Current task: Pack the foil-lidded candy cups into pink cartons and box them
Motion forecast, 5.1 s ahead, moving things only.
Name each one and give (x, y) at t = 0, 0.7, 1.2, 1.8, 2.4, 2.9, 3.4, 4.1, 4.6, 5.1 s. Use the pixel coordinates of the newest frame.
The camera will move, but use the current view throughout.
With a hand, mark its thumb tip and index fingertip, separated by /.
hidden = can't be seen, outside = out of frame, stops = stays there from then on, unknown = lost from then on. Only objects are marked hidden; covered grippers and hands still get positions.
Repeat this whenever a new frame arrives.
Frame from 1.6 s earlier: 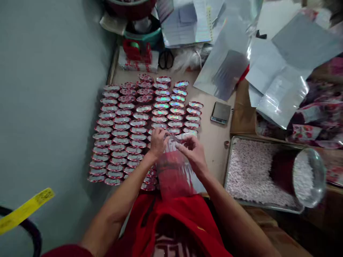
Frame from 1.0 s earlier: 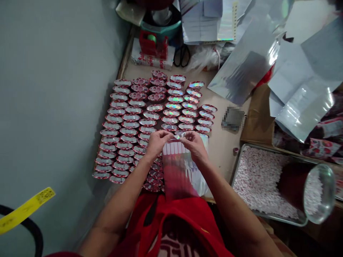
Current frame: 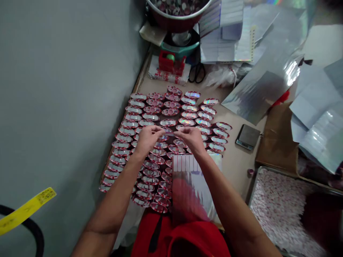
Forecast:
silver sticker strip: (169, 131) (169, 111) stops
silver sticker strip: hidden hidden hidden (179, 113) (172, 105) stops
left hand: (166, 131)/(164, 133) (165, 111)/(163, 106) (164, 112)/(158, 105) (178, 115)/(174, 118) (165, 105)/(163, 106) (165, 104)/(165, 105) (182, 129)/(180, 127) (203, 156)/(204, 156) (198, 153)/(198, 155) (196, 141)/(199, 150)
right hand: (173, 131)/(177, 137) (175, 110)/(177, 110) (178, 109)/(190, 100) (173, 93)/(184, 102) (177, 103)/(182, 100) (179, 104)/(183, 100) (194, 120)/(198, 121) (216, 163)/(213, 153) (211, 178)/(209, 174) (217, 153)/(215, 156)

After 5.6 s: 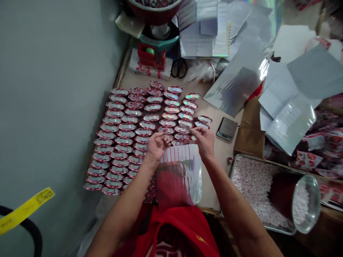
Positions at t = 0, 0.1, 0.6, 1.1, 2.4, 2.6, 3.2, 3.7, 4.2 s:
silver sticker strip: (184, 132) (184, 128) (174, 124) (158, 88) (157, 86) stops
left hand: (168, 133)/(171, 132) (167, 129)/(166, 130) (170, 122)/(169, 125) (151, 86)/(149, 87) (152, 78)/(146, 76) (152, 81)/(152, 92) (151, 91)/(148, 94) (148, 90)/(147, 92) (153, 86)/(145, 83)

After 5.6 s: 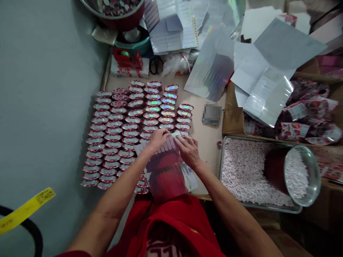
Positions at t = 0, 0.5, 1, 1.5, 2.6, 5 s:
holographic sticker sheet: (166, 167) (165, 168) (167, 164) (160, 162) stops
silver sticker strip: hidden hidden (166, 129) (147, 125) (111, 97) (119, 91)
left hand: (169, 135)/(170, 136) (169, 135)/(171, 137) (167, 127)/(166, 127) (145, 127)/(151, 123) (104, 98)/(106, 100) (113, 99)/(115, 102)
right hand: (179, 145)/(174, 140) (176, 140)/(174, 137) (167, 131)/(171, 134) (148, 121)/(156, 124) unknown

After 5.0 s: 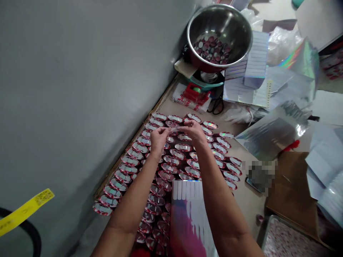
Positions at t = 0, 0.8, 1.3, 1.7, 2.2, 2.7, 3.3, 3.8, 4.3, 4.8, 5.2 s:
holographic sticker sheet: (193, 218) (193, 218) (193, 218) (204, 228) outside (206, 254) outside (206, 241) (206, 228) stops
silver sticker strip: hidden hidden hidden hidden hidden hidden hidden hidden (231, 213) (213, 196) (185, 158)
left hand: (171, 127)/(169, 130) (166, 122)/(159, 117) (169, 165)/(167, 163) (195, 216)/(196, 209) outside/(245, 245) (243, 256)/(233, 246) (247, 248)/(243, 250) (229, 223)/(229, 224) (221, 202)/(222, 201) (209, 187)/(205, 185) (179, 153)/(177, 155)
right hand: (177, 126)/(184, 124) (179, 126)/(186, 121) (234, 192)/(241, 202) (233, 228)/(230, 224) outside outside/(257, 256) outside/(249, 246) outside (246, 229)/(248, 224) (221, 202)/(224, 201) (192, 159)/(195, 166)

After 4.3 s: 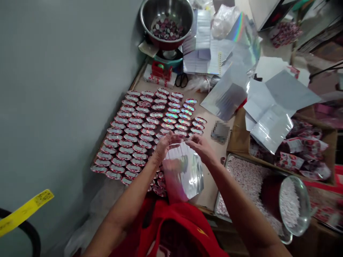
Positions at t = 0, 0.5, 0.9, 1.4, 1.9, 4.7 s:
silver sticker strip: (180, 139) (173, 136) (154, 119) (143, 104) (142, 105) hidden
left hand: (171, 132)/(179, 138) (168, 130)/(169, 134) (150, 117)/(149, 119) (137, 103)/(136, 104) (138, 103)/(137, 104) unknown
right hand: (185, 142)/(190, 143) (175, 136)/(181, 139) (159, 117)/(162, 123) (149, 104)/(150, 106) (148, 104)/(149, 107) (197, 247)/(196, 254)

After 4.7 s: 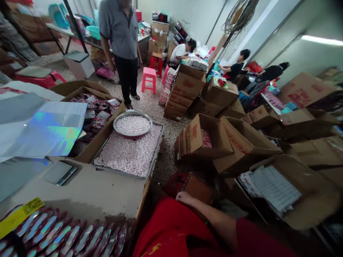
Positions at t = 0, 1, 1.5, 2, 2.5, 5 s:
right hand: (174, 199)/(177, 200) (179, 208)/(181, 208) unknown

